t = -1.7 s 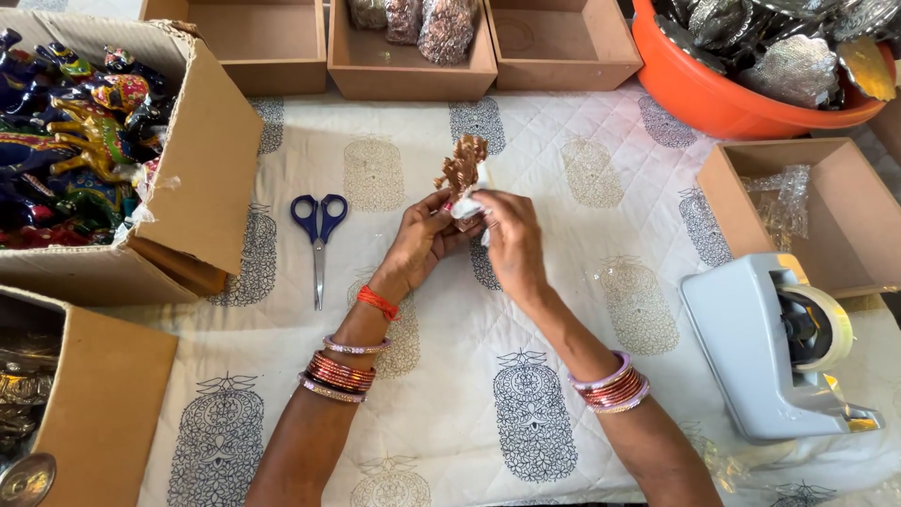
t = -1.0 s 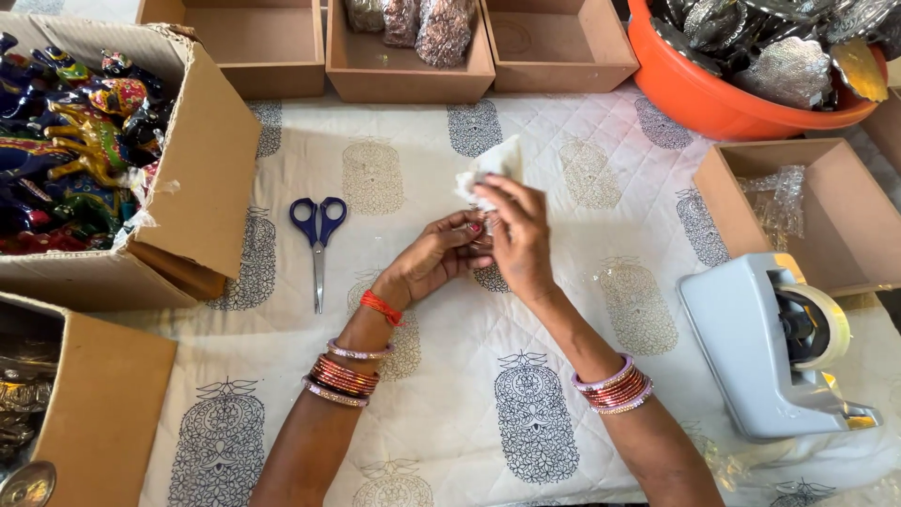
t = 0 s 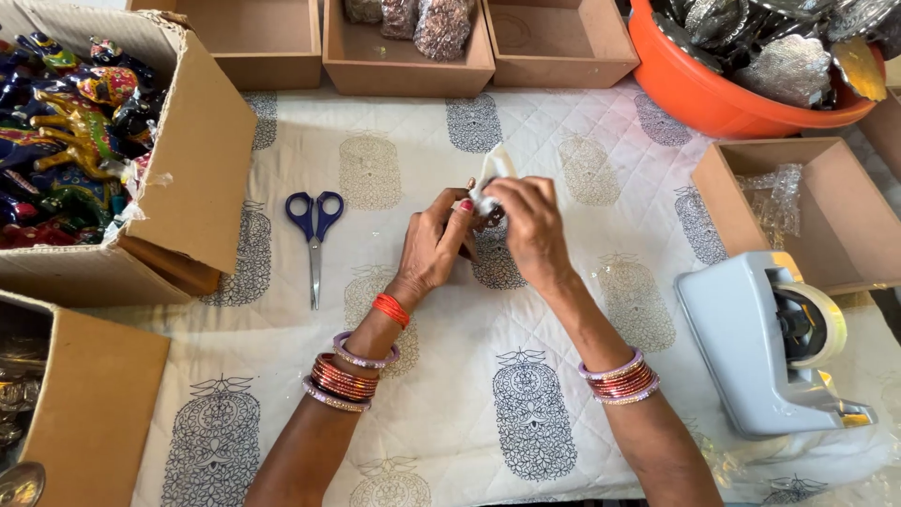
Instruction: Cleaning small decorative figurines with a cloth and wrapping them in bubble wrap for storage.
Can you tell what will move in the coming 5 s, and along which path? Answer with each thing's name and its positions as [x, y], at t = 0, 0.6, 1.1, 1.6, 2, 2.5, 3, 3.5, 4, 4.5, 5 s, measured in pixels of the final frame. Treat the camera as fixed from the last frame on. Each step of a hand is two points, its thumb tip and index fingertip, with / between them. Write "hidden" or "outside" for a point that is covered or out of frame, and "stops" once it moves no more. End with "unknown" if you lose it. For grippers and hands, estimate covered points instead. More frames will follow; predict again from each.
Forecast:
copper-colored deity figurine: [481, 215] [465, 217] [461, 218] [462, 208] [465, 182] [453, 178] [454, 178] [462, 180] [466, 178] [458, 179] [464, 187]
small white cloth: [491, 179] [472, 186] [472, 186] [473, 180] [481, 183] [475, 185] [469, 190] [474, 192] [477, 207] [478, 211] [489, 217]
left hand: [465, 199]/[474, 200] [443, 188]/[459, 172] [436, 185]/[453, 169] [446, 181]/[454, 158] [453, 187]/[448, 157] [438, 186]/[436, 159] [436, 190]/[437, 163] [443, 188]/[442, 162] [451, 191]/[450, 162] [448, 194]/[448, 176] [459, 198]/[458, 180]
right hand: [502, 198]/[490, 187] [469, 225]/[455, 213] [469, 227]/[455, 215] [470, 220]/[457, 211] [481, 216]/[465, 201] [474, 221]/[458, 208] [466, 226]/[447, 207] [467, 219]/[454, 202] [474, 216]/[468, 191] [477, 212]/[473, 199] [485, 210]/[484, 198]

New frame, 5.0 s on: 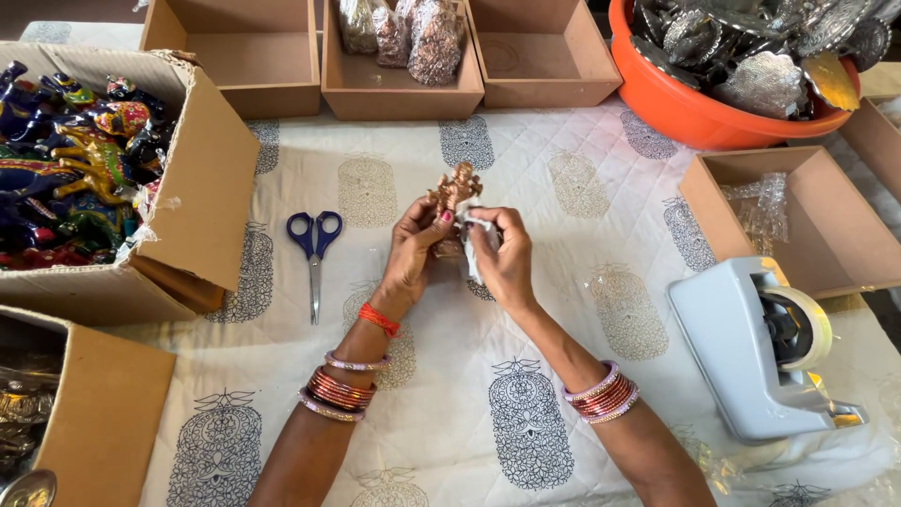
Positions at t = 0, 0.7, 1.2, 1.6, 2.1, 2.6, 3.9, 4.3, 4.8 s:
copper-colored deity figurine: [453, 207] [465, 216] [468, 221] [466, 207] [467, 214] [455, 210] [464, 229] [468, 227] [459, 223]
small white cloth: [479, 235] [489, 219] [490, 216] [457, 218] [467, 209] [462, 215] [489, 208] [501, 213] [484, 211]
left hand: [449, 217]/[448, 201] [462, 226]/[462, 210] [465, 229]/[466, 216] [454, 235]/[461, 213] [454, 234]/[464, 222] [417, 205]/[450, 214] [450, 216]/[464, 215] [452, 215]/[461, 217] [446, 214]/[457, 211]
right hand: [474, 228]/[473, 217] [491, 219]/[493, 205] [492, 215]/[488, 202] [465, 242]/[443, 231] [473, 239]/[450, 229] [465, 249]/[449, 240] [495, 218]/[488, 200] [503, 215]/[496, 190] [490, 221]/[484, 195]

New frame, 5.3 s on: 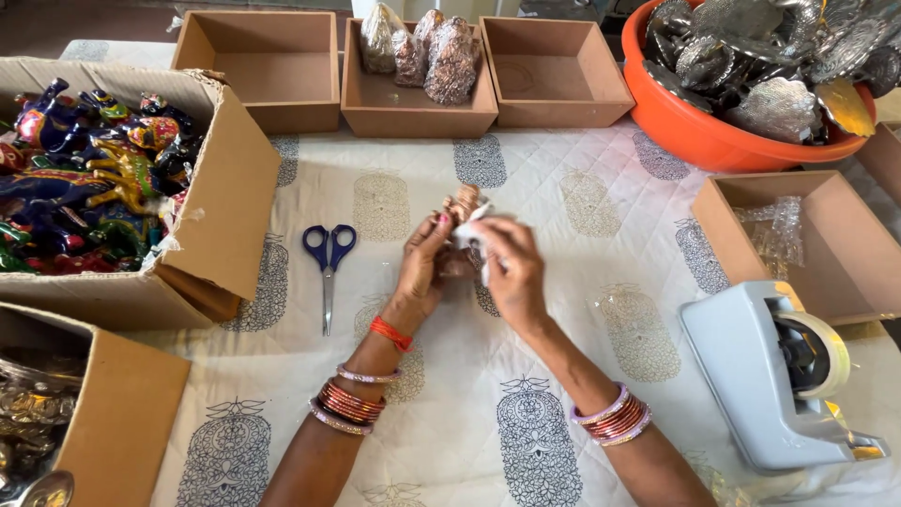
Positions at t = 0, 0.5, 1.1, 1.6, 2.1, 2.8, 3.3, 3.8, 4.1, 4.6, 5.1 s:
copper-colored deity figurine: [460, 231] [467, 226] [460, 221] [443, 219] [443, 226] [423, 247] [453, 213] [457, 210] [462, 207] [446, 220] [435, 218]
small white cloth: [474, 231] [467, 244] [469, 243] [478, 237] [462, 248] [441, 261] [454, 247] [461, 243] [465, 242] [467, 246] [456, 244]
left hand: [448, 221]/[456, 224] [450, 221]/[453, 221] [442, 216]/[447, 210] [424, 213]/[431, 209] [426, 215]/[440, 211] [412, 223]/[429, 232] [449, 222]/[454, 210] [443, 223]/[458, 211] [454, 226]/[467, 221] [449, 222]/[465, 216] [437, 218]/[445, 221]
right hand: [487, 245]/[474, 223] [480, 258]/[463, 256] [485, 252]/[472, 241] [483, 251]/[472, 239] [472, 259]/[461, 254] [468, 271]/[448, 256] [469, 263]/[449, 245] [474, 253]/[462, 248] [476, 247]/[467, 242] [460, 277]/[442, 273] [456, 284]/[441, 279]

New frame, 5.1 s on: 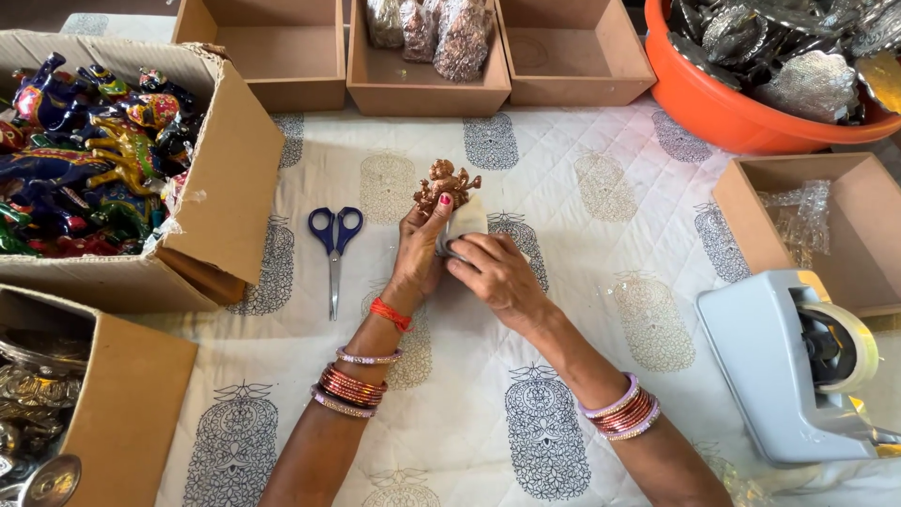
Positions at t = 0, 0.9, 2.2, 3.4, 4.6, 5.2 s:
copper-colored deity figurine: [445, 197] [452, 196] [451, 209] [454, 218] [460, 224] [466, 239]
small white cloth: [466, 225] [458, 231] [443, 257] [485, 231] [483, 244] [471, 192]
left hand: [447, 198]/[455, 201] [447, 198]/[466, 201] [460, 226]/[446, 201] [453, 216]/[446, 190] [447, 204]/[463, 208] [438, 202]/[480, 207]
right hand: [465, 267]/[451, 261] [479, 250]/[463, 242] [450, 276]/[432, 266] [487, 236]/[487, 222] [481, 245]/[478, 236] [479, 235]/[475, 199]

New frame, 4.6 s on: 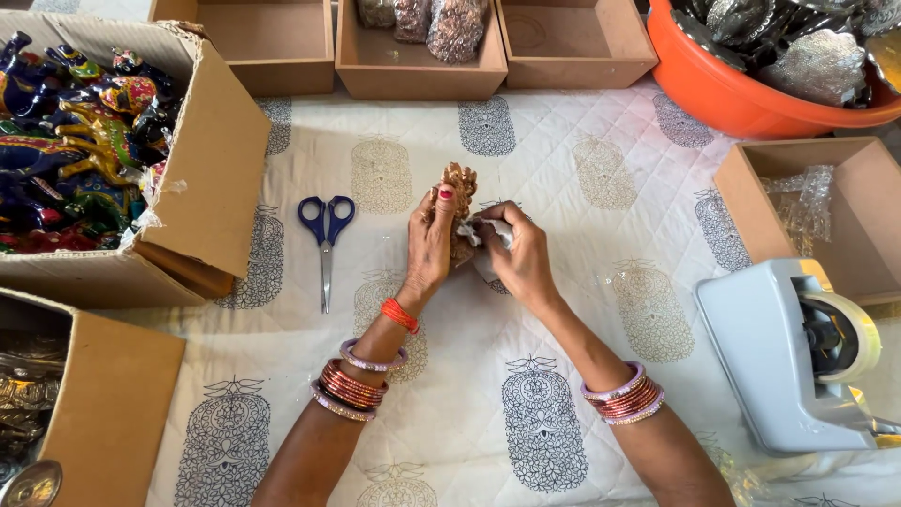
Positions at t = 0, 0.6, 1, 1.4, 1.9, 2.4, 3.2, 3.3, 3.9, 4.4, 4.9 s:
copper-colored deity figurine: [459, 208] [466, 224] [484, 197] [474, 184] [481, 195] [490, 204] [489, 203] [495, 186] [486, 209] [477, 210] [477, 202]
small white cloth: [483, 230] [471, 176] [488, 159] [481, 184] [478, 176] [487, 184] [484, 180] [481, 198] [483, 184] [480, 177] [485, 152]
left hand: [446, 188]/[462, 192] [437, 186]/[479, 191] [464, 157]/[499, 177] [450, 156]/[491, 176] [445, 157]/[502, 176] [451, 161]/[482, 169] [444, 157]/[491, 174] [443, 154]/[499, 194] [446, 161]/[501, 198] [438, 157]/[493, 199] [431, 153]/[497, 184]
right hand: [481, 230]/[478, 222] [480, 221]/[475, 182] [501, 181]/[498, 153] [480, 217]/[468, 189] [495, 203]/[468, 201] [509, 204]/[484, 204] [504, 203]/[477, 202] [495, 228]/[473, 220] [498, 210]/[482, 210] [498, 202]/[478, 192] [507, 167]/[486, 160]

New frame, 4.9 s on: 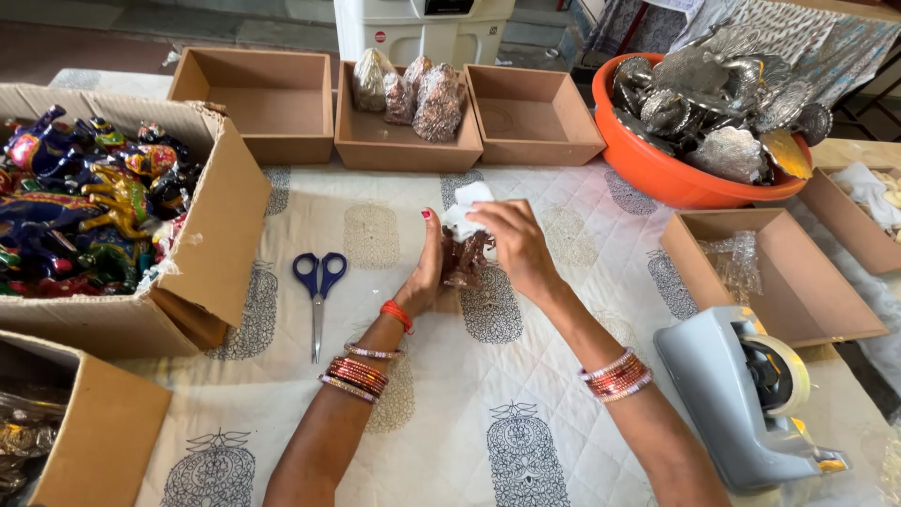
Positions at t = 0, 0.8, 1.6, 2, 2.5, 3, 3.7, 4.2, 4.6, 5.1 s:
copper-colored deity figurine: [463, 253] [446, 230] [455, 246] [451, 245] [453, 243] [457, 249] [455, 253] [453, 249] [450, 238] [439, 229]
small white cloth: [470, 210] [457, 239] [458, 216] [459, 208] [461, 210] [464, 214] [461, 209] [460, 215] [473, 207] [470, 260]
left hand: [423, 212]/[480, 238] [405, 207]/[450, 212] [417, 212]/[459, 210] [419, 210]/[463, 221] [416, 207]/[458, 206] [425, 210]/[469, 220] [424, 214]/[455, 214] [412, 207]/[461, 230] [407, 209]/[463, 225] [408, 199]/[443, 203]
right hand: [489, 223]/[471, 216] [479, 269]/[453, 248] [477, 223]/[468, 198] [480, 210]/[471, 186] [479, 209]/[475, 194] [479, 215]/[481, 204] [473, 241]/[449, 225] [478, 237]/[451, 226] [491, 222]/[475, 200] [479, 258]/[463, 248]

